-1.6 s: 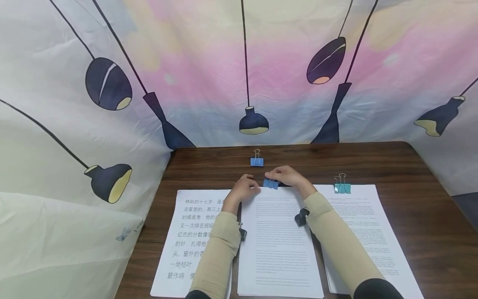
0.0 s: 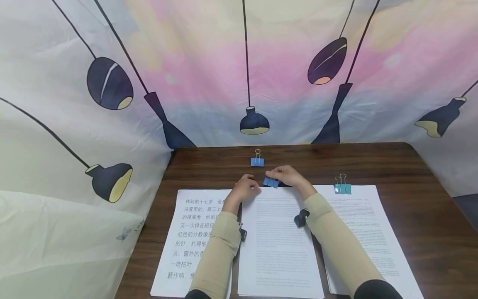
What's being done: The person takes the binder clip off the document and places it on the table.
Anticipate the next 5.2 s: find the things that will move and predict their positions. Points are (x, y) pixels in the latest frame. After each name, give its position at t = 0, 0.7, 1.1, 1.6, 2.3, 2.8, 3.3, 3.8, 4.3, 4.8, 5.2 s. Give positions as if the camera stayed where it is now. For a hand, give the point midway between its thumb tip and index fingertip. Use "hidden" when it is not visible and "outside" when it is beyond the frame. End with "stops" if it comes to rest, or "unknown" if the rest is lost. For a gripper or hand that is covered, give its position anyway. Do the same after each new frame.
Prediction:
blue binder clip: (271, 182) (272, 180) (276, 173) (274, 165) stops
right hand: (263, 174) (263, 173) (265, 164) (264, 161) (264, 154) (297, 141) (343, 160) (337, 180) (340, 180) (342, 184) (337, 181)

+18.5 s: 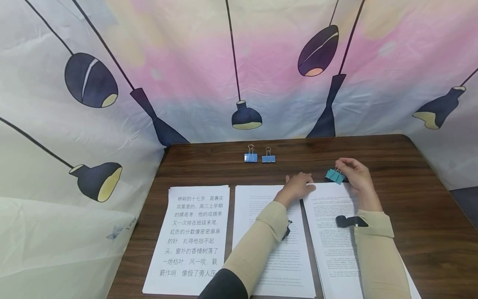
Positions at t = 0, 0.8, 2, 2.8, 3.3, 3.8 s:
teal binder clip: (335, 175) (336, 174) (329, 162) (290, 157) stops
right hand: (332, 161) (333, 160) (325, 151) (281, 147) (280, 148) (281, 139)

